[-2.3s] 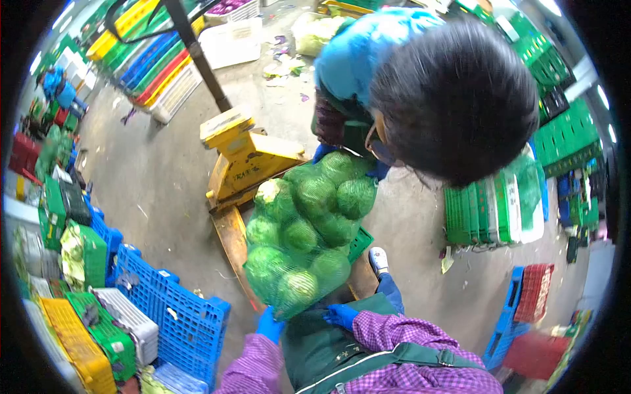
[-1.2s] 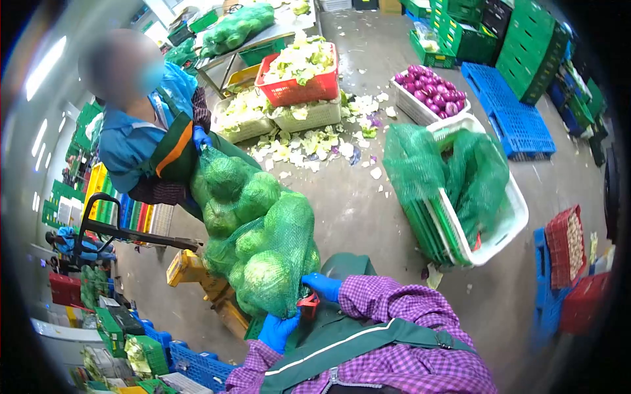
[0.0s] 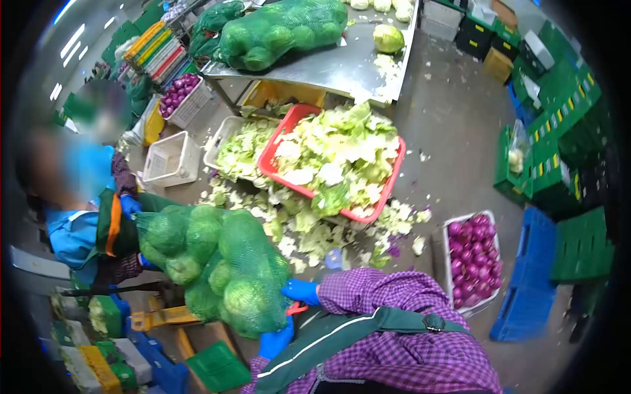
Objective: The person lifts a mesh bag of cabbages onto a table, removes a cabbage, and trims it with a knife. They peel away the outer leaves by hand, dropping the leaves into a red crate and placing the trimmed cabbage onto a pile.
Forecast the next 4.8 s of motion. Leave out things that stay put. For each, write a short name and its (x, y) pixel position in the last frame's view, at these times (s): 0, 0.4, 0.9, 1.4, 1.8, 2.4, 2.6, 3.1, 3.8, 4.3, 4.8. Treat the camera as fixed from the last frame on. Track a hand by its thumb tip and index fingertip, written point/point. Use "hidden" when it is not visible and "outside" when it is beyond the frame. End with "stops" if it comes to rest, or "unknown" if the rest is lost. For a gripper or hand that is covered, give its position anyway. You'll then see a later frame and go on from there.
green mesh bag of cabbages: (219, 264) (243, 227) (299, 81) (344, 41) (351, 45) (345, 66) (352, 60) (358, 33) (355, 54) stops
pale green cabbage: (387, 38) (387, 38) (387, 38) (387, 38) (387, 38) (387, 39) (386, 38) (377, 2) (427, 11) (441, 43) (400, 77)
curved knife: hidden (367, 22) (367, 22) (367, 22) (367, 22) (367, 22) (367, 22) (367, 22) (367, 22) (369, 12) outside
left hand: (279, 318)/(280, 306) (325, 260)/(320, 248) (389, 96)/(383, 93) (404, 47)/(403, 45) (415, 96)/(418, 107) (367, 63)/(367, 68) (386, 49)/(383, 56) (408, 10)/(400, 18) (424, 7)/(411, 4) (438, 29)/(430, 36) (403, 69)/(390, 77)
right hand: (283, 299)/(281, 298) (313, 239)/(314, 245) (396, 83)/(396, 94) (401, 45)/(395, 45) (416, 38)/(415, 36) (387, 24)/(382, 34) (386, 23)/(378, 29) outside/(369, 1) outside (370, 13)/(368, 17) (414, 4)/(409, 7)

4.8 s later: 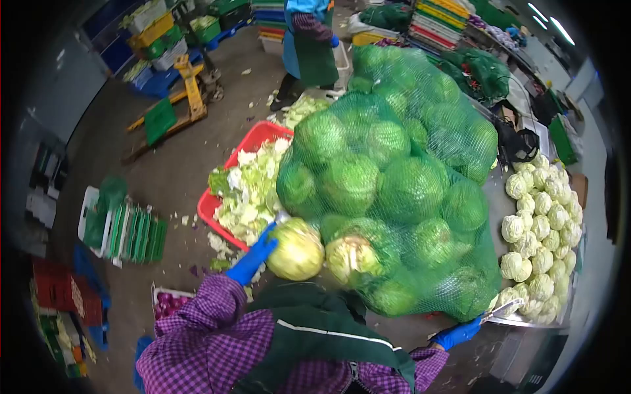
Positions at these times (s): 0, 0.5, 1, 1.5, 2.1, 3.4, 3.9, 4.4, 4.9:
green mesh bag of cabbages: (386, 207) (389, 203) (403, 210) (435, 215) (423, 208) stops
pale green cabbage: (295, 249) (312, 260) (312, 260) (312, 260) (357, 289) (285, 189) (291, 185) stops
curved knife: (496, 311) (471, 324) (512, 285) (539, 252) (409, 308) (315, 199) (307, 204) (313, 193) (308, 200)
left hand: (273, 240)/(280, 228) (279, 155)/(289, 157) (321, 187)/(329, 185) (349, 221)/(347, 216) (344, 278)/(347, 266) (284, 198)/(279, 163) (297, 178)/(290, 155) (302, 168)/(294, 155) (293, 165)/(291, 153)
right hand: (482, 315)/(481, 306) (467, 315)/(474, 319) (485, 285)/(489, 285) (526, 261)/(525, 256) (401, 317)/(405, 305) (306, 219)/(313, 213) (301, 213)/(308, 208) (308, 204)/(312, 203) (303, 208)/(312, 201)

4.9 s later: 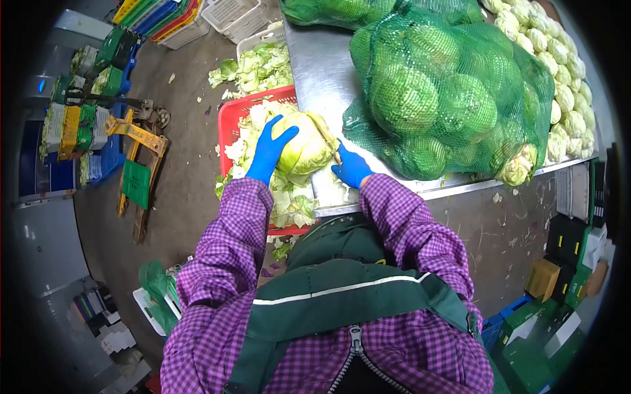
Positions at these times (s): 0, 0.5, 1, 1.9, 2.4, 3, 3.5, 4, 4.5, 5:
pale green cabbage: (305, 144) (302, 156) (305, 161) (316, 154) (315, 153) (311, 156) (315, 154) (309, 142) (311, 143) (317, 149)
curved knife: (333, 151) (328, 144) (337, 132) (351, 115) (331, 118) (327, 141) (343, 111) (325, 117) (334, 110) (341, 105)
left hand: (296, 130)/(282, 118) (292, 162)/(273, 149) (299, 181)/(278, 165) (315, 169)/(287, 146) (306, 169)/(298, 130) (302, 154)/(292, 132) (314, 171)/(281, 145) (305, 144)/(286, 128) (306, 141)/(298, 117) (314, 160)/(297, 122)
right hand: (333, 162)/(337, 149) (331, 164)/(321, 125) (295, 123)/(281, 110) (352, 126)/(353, 110) (340, 138)/(336, 122) (338, 151)/(327, 127) (352, 134)/(345, 120) (336, 134)/(340, 109) (333, 139)/(329, 108) (347, 117)/(345, 106)

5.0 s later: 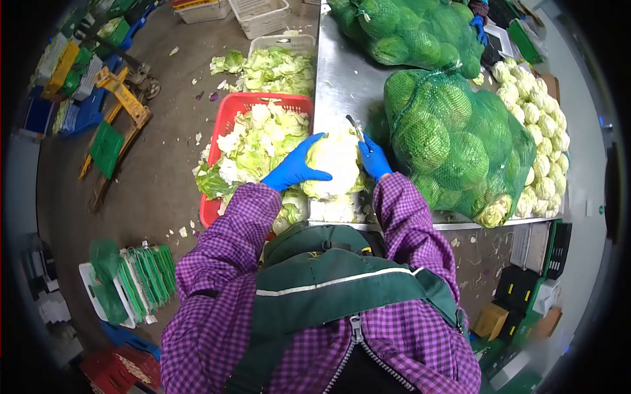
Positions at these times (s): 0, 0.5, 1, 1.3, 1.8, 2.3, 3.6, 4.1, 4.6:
pale green cabbage: (332, 164) (328, 162) (331, 161) (327, 152) (326, 147) (327, 150) (319, 149) (330, 136) (330, 138)
left hand: (330, 172)/(320, 133) (330, 172)/(300, 132) (321, 173)/(287, 145) (332, 169)/(298, 132) (331, 163)/(311, 121) (326, 170)/(310, 127) (327, 164)/(295, 135) (340, 159)/(310, 118) (330, 161)/(309, 118)
right hand: (359, 142)/(358, 131) (358, 159)/(366, 130) (357, 135)/(356, 132) (364, 145)/(370, 129) (351, 138)/(359, 117) (357, 156)/(366, 130) (344, 152)/(348, 147) (350, 139)/(355, 120) (349, 138)/(346, 136)

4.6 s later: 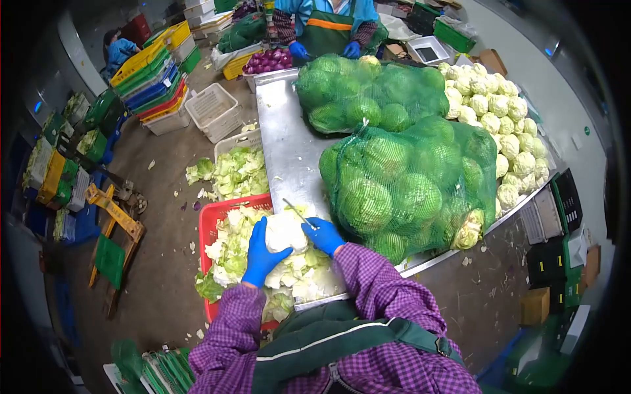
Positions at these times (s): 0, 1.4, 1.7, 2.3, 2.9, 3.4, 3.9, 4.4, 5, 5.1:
pale green cabbage: (286, 232) (271, 235) (268, 242) (286, 229) (296, 240) (289, 234) (288, 238) (290, 232) (288, 236) (284, 239)
curved knife: (301, 216) (293, 215) (307, 214) (318, 213) (316, 206) (295, 232) (317, 203) (293, 228) (303, 205) (299, 207)
left hand: (292, 251)/(264, 220) (278, 251)/(253, 221) (276, 268)/(249, 229) (297, 248)/(265, 214) (305, 259)/(279, 224) (302, 251)/(267, 220) (297, 258)/(268, 222) (303, 247)/(270, 216) (300, 251)/(270, 221) (297, 254)/(266, 224)
right hand: (303, 226)/(303, 223) (296, 229)/(301, 229) (300, 228)/(303, 234) (315, 224)/(320, 212) (316, 216)/(317, 210) (308, 239)/(306, 217) (321, 213)/(322, 207) (307, 238)/(307, 212) (301, 219)/(312, 208) (298, 221)/(309, 208)

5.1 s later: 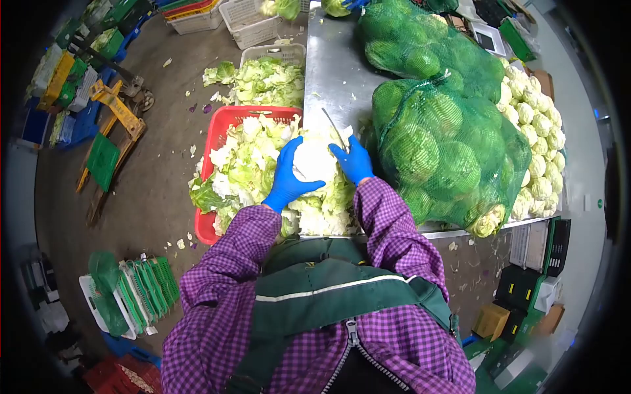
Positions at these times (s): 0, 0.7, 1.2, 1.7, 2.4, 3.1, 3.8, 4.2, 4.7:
pale green cabbage: (314, 161) (258, 204) (312, 173) (320, 162) (323, 161) (299, 166) (312, 175) (320, 154) (325, 147)
curved knife: (336, 131) (320, 148) (341, 167) (343, 163) (335, 176) (336, 154) (343, 145) (343, 132) (344, 123)
left hand: (323, 181)/(299, 139) (252, 210)/(244, 184) (319, 187)/(307, 152) (324, 190)/(306, 143) (320, 183)/(315, 141) (311, 182)/(284, 157) (295, 197)/(312, 151) (323, 178)/(302, 134) (331, 168)/(306, 129)
right hand: (332, 145)/(345, 136) (303, 173)/(314, 161) (332, 185)/(336, 176) (342, 186)/(346, 176) (335, 191)/(339, 185) (328, 165)/(332, 151) (335, 156)/(348, 131) (339, 155)/(353, 138) (346, 138)/(348, 132)

